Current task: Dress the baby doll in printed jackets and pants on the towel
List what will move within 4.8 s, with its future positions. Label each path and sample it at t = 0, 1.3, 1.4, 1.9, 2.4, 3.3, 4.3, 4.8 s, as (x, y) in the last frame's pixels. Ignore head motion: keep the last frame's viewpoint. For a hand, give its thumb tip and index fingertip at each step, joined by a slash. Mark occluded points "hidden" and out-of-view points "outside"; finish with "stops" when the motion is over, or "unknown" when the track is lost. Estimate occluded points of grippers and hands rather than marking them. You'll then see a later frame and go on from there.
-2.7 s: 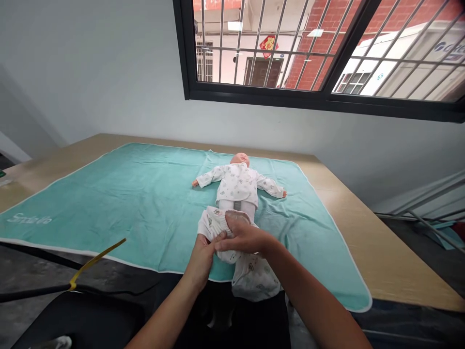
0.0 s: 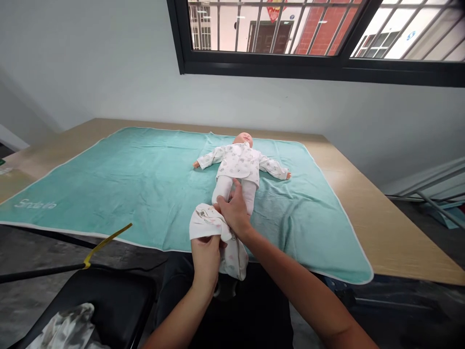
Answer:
white printed baby pants: (220, 236) (220, 241) (220, 241) (219, 242) (221, 240) (220, 239) (222, 232) (226, 224)
left hand: (222, 227)/(214, 216) (212, 212)/(211, 211) (211, 212)/(211, 210) (211, 219)/(207, 207) (210, 220)/(213, 213) (216, 219)/(214, 214) (213, 210)/(213, 210) (205, 209)/(204, 206)
right hand: (224, 198)/(235, 178) (209, 208)/(213, 203) (209, 210)/(213, 205) (210, 230)/(210, 224) (218, 225)/(209, 221) unknown

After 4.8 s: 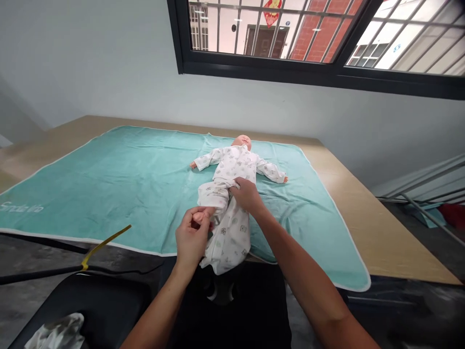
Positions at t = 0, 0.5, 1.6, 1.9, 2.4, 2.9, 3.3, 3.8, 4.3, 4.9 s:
white printed baby pants: (227, 228) (225, 225) (224, 232) (226, 233) (238, 223) (241, 219) (240, 223) (244, 218) (242, 228) (251, 218)
left hand: (207, 213)/(204, 210) (196, 215)/(196, 209) (236, 201)/(225, 212) (237, 197)/(234, 202) (246, 200)/(245, 206) (249, 201)/(248, 203) (250, 217)/(251, 205) (243, 212)/(247, 201) (252, 223)/(249, 202) (251, 205)/(250, 198)
right hand: (228, 190)/(229, 192) (243, 196)/(245, 197) (242, 224)/(244, 208) (241, 249)/(240, 254) (248, 196)/(248, 203) (256, 221)/(255, 226) (253, 211)/(249, 217) (254, 225)/(252, 210) (258, 212)/(254, 210) (277, 221)/(269, 214)

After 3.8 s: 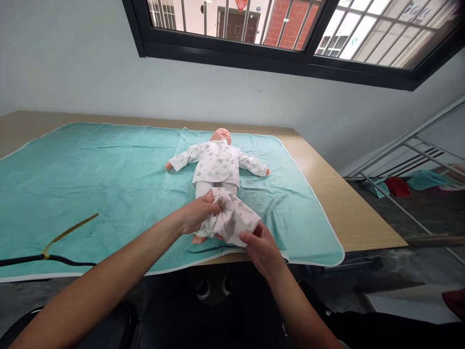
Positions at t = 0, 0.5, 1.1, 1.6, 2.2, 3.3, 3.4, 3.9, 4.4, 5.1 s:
white printed baby pants: (228, 219) (227, 230) (235, 218) (235, 218) (226, 215) (225, 230) (224, 231) (224, 229) (223, 233) (224, 248)
left hand: (226, 213)/(230, 199) (237, 224)/(232, 200) (234, 205)/(233, 196) (232, 202)/(231, 197) (241, 221)/(236, 199) (228, 239)/(236, 220) (227, 241)/(230, 229) (222, 240)/(230, 222) (218, 237)/(223, 231) (219, 258)/(231, 253)
right hand: (239, 227)/(236, 209) (242, 211)/(238, 209) (263, 218)/(254, 210) (265, 215)/(257, 208) (237, 213)/(236, 215) (226, 225)/(230, 195) (222, 229)/(224, 200) (224, 228)/(224, 226) (219, 239)/(218, 235) (224, 222)/(230, 218)

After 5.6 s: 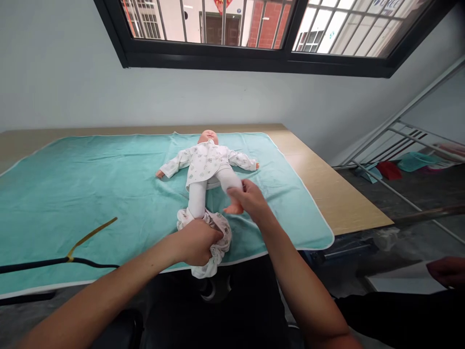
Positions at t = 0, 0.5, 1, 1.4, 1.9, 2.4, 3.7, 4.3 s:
white printed baby pants: (216, 244) (217, 235) (218, 226) (218, 222) (217, 217) (213, 210) (216, 208) (217, 215)
right hand: (229, 190)/(233, 189) (212, 201)/(219, 195) (224, 199)/(226, 194) (223, 203)/(225, 200) (223, 201)/(227, 200) (222, 198)/(228, 203) (230, 189)/(229, 183) (202, 212)/(213, 204)

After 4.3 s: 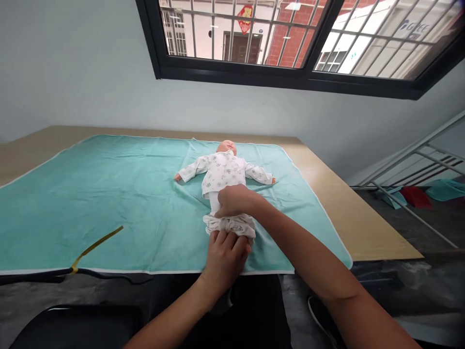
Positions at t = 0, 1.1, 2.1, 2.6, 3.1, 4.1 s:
white printed baby pants: (230, 223) (233, 221) (231, 221) (229, 209) (232, 210) (231, 202)
baby doll: (224, 181) (230, 171) stops
white printed baby jacket: (225, 172) (227, 169) (229, 149) stops
left hand: (245, 242)/(243, 247) (227, 184)/(223, 183) (219, 195)/(213, 200) (216, 174)/(214, 181) (224, 176)/(217, 185) (223, 168)/(216, 176)
right hand: (217, 218)/(228, 211) (237, 182)/(240, 185) (237, 196)/(241, 199) (238, 180)/(243, 182) (246, 180)/(253, 185) (239, 174)/(244, 180)

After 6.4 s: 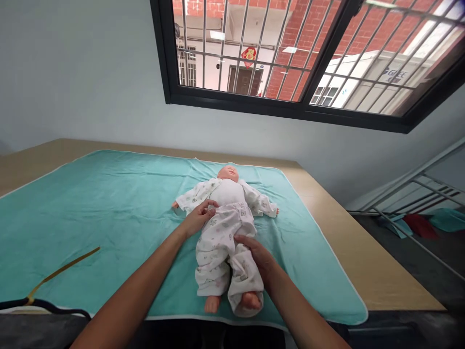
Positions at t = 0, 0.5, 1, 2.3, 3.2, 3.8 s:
white printed baby pants: (227, 244) (230, 250) (234, 255) (233, 258) (227, 255) (230, 259)
left hand: (217, 211)/(218, 210) (216, 184)/(219, 185) (219, 211)/(216, 209) unknown

